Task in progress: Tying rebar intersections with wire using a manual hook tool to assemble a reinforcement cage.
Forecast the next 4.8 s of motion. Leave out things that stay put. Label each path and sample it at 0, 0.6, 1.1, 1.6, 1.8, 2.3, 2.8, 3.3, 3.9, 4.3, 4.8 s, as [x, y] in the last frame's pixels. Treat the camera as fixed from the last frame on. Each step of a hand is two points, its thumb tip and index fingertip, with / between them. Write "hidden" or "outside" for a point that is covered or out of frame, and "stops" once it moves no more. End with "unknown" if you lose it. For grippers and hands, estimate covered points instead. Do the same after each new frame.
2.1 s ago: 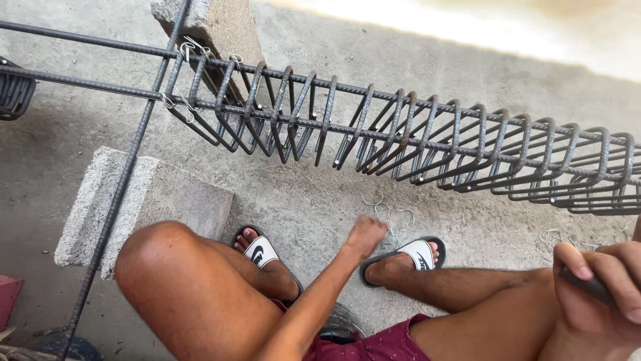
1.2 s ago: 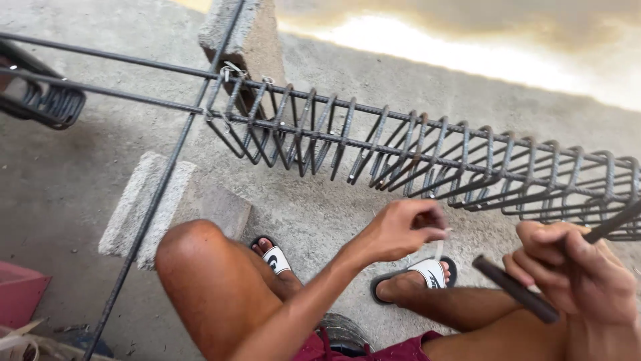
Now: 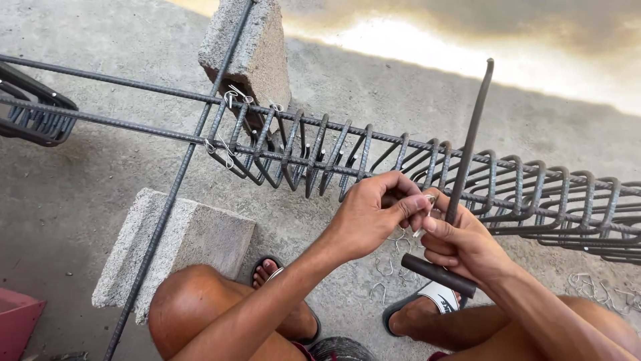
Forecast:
T-handled metal hook tool: [465, 163] [466, 166] [464, 154] [436, 165] [413, 182] [405, 232] [432, 209] [423, 208] [424, 185] [436, 165] [426, 184]
piece of thin tie wire: [426, 212] [427, 218] [429, 206] [426, 213] [431, 214] [437, 231] [431, 228] [428, 228] [427, 203] [424, 185] [414, 194]
left hand: [425, 199]/[423, 205] [438, 203]/[425, 202] [448, 191]/[434, 193] [444, 191]/[427, 206] [429, 205]/[416, 225] [426, 227]/[417, 253] [424, 215]/[418, 241] [434, 219]/[421, 243] [426, 198]/[416, 225] [411, 177]/[408, 198] [401, 175]/[385, 209]
right hand: [430, 218]/[431, 207] [409, 222]/[428, 208] [416, 211]/[440, 204] [424, 215]/[443, 213] [433, 218]/[443, 216] [446, 234]/[446, 237] [440, 232]/[442, 256] [435, 233]/[439, 246] [430, 207]/[437, 222] [432, 189]/[438, 208] [436, 212]/[439, 221]

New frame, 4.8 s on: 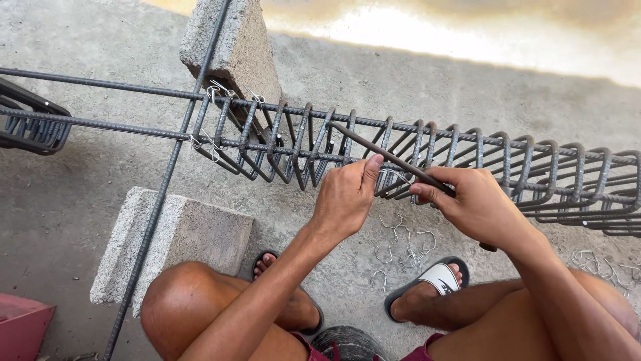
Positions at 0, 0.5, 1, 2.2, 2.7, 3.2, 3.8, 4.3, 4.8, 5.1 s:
T-handled metal hook tool: [406, 165] [408, 153] [380, 194] [371, 204] [377, 193] [381, 192] [377, 212] [389, 183] [400, 176] [389, 180]
piece of thin tie wire: [395, 176] [397, 179] [392, 187] hidden hidden hidden hidden [390, 199] [384, 197] [353, 187]
left hand: [378, 158]/[367, 194] [384, 167]/[371, 198] [383, 167]/[361, 208] [406, 179]/[374, 197] [415, 166]/[375, 211] [408, 158]/[372, 207] [413, 154]/[382, 207] [399, 141]/[374, 196] [389, 150]/[364, 190] [339, 111]/[325, 156]
right hand: [417, 192]/[421, 201] [419, 186]/[427, 198] [407, 209]/[397, 200] [390, 233]/[397, 238] [389, 230]/[395, 237] [402, 229]/[406, 234] [396, 241]/[404, 243] [392, 212]/[390, 232] [395, 210]/[387, 228] [391, 226]/[378, 221]

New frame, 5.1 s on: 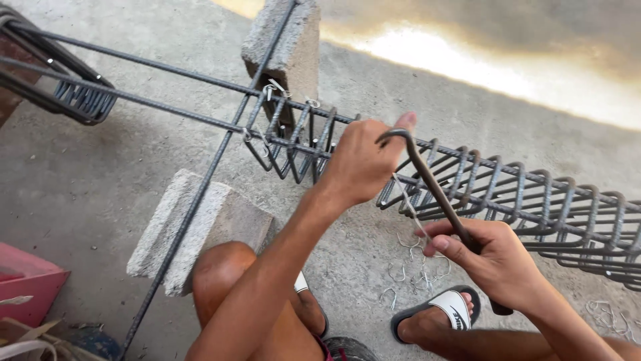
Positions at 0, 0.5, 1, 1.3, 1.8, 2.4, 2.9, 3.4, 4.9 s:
T-handled metal hook tool: [441, 199] [343, 168] [325, 165] [325, 166] [325, 168] [323, 176] [328, 146] [342, 177] [313, 153]
piece of thin tie wire: [407, 200] [270, 160] [297, 178] [300, 178] [296, 177] [290, 177] [302, 157] [315, 165] [299, 158]
left hand: [410, 125]/[387, 166] [263, 106]/[270, 117] [301, 136]/[295, 167] [301, 147]/[303, 157] [304, 144]/[303, 168] [297, 144]/[294, 166] [302, 103]/[305, 125] [321, 127]/[297, 125] [295, 126]/[293, 132]
right hand: [437, 244]/[422, 237] [340, 190]/[322, 199] [327, 178]/[309, 190] [326, 181]/[309, 193] [327, 184]/[310, 196] [324, 190]/[309, 203] [316, 170]/[309, 170] [330, 200]/[323, 213] [300, 169]/[294, 178]

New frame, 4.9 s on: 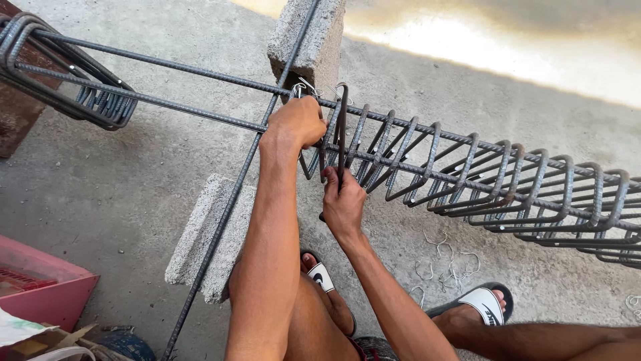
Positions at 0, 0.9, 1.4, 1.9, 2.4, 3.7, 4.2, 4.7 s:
T-handled metal hook tool: [342, 150] [342, 152] [351, 140] [345, 150] [343, 147] [377, 155] [382, 266] [344, 241]
piece of thin tie wire: [325, 155] [329, 157] [332, 154] [335, 152] hidden [349, 156] stops
left hand: [320, 123]/[318, 129] [317, 119]/[314, 125] [330, 130]/[335, 140] [332, 135]/[322, 139] [318, 143]/[318, 141] [336, 155]/[315, 147] [341, 161]/[310, 154] [323, 153]/[314, 154]
right hand: [329, 167]/[322, 176] [328, 168]/[322, 177] [343, 160]/[333, 180] [339, 164]/[331, 182] [339, 163]/[335, 186] [376, 167]/[372, 184] [382, 281]/[371, 300] [352, 261]/[336, 242]

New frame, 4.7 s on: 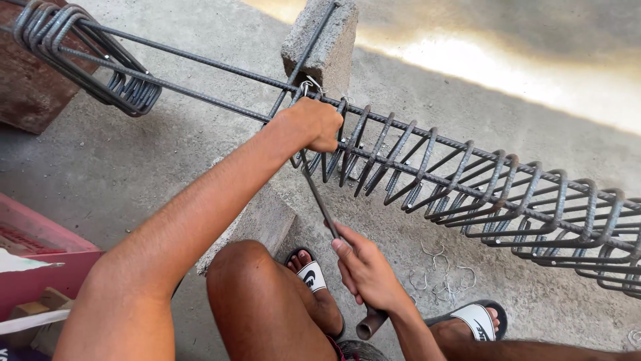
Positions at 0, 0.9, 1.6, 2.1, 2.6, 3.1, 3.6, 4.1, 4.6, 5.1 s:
T-handled metal hook tool: [330, 223] [355, 220] [371, 213] [391, 200] [375, 211] [370, 212] [368, 208] stops
piece of thin tie wire: [343, 145] [341, 145] [344, 140] hidden hidden hidden [334, 135] [335, 136] [337, 141] [336, 135]
left hand: [320, 140]/[313, 141] [337, 144]/[308, 141] [338, 139]/[323, 136] [340, 138]/[324, 136] [331, 134]/[323, 135] [331, 134]/[324, 131] [340, 133]/[324, 135] [342, 131]/[322, 134] [341, 128]/[322, 134] [344, 126]/[317, 141]
right hand: [336, 241]/[323, 224] [374, 247]/[344, 221] [392, 270]/[387, 229] [445, 264]/[441, 225] [383, 301]/[397, 227] [395, 280]/[390, 227] [389, 302]/[390, 227] [404, 287]/[391, 228] [398, 274]/[388, 228] [393, 277]/[383, 230]

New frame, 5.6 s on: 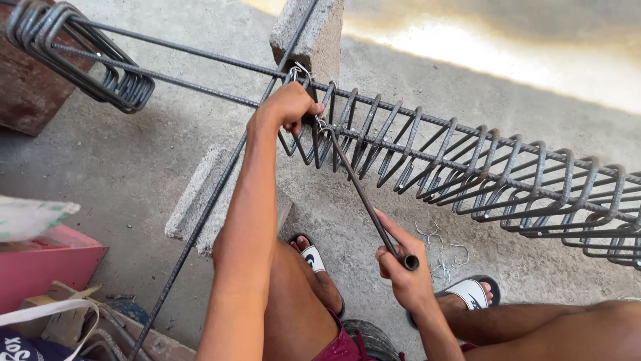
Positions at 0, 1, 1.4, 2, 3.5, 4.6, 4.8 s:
T-handled metal hook tool: [361, 191] [363, 183] [375, 108] [340, 93] [361, 185] [352, 189] [350, 185]
left hand: [321, 110]/[309, 125] [319, 109]/[316, 111] [301, 82]/[298, 83] [321, 127]/[313, 132] [322, 107]/[312, 116] [322, 103]/[304, 136] [322, 103]/[315, 131]
right hand: [380, 257]/[374, 212] [386, 239]/[381, 202] [376, 159]/[387, 127] [351, 128]/[352, 106] [379, 253]/[384, 211] [343, 280]/[378, 202] [346, 277]/[375, 205]

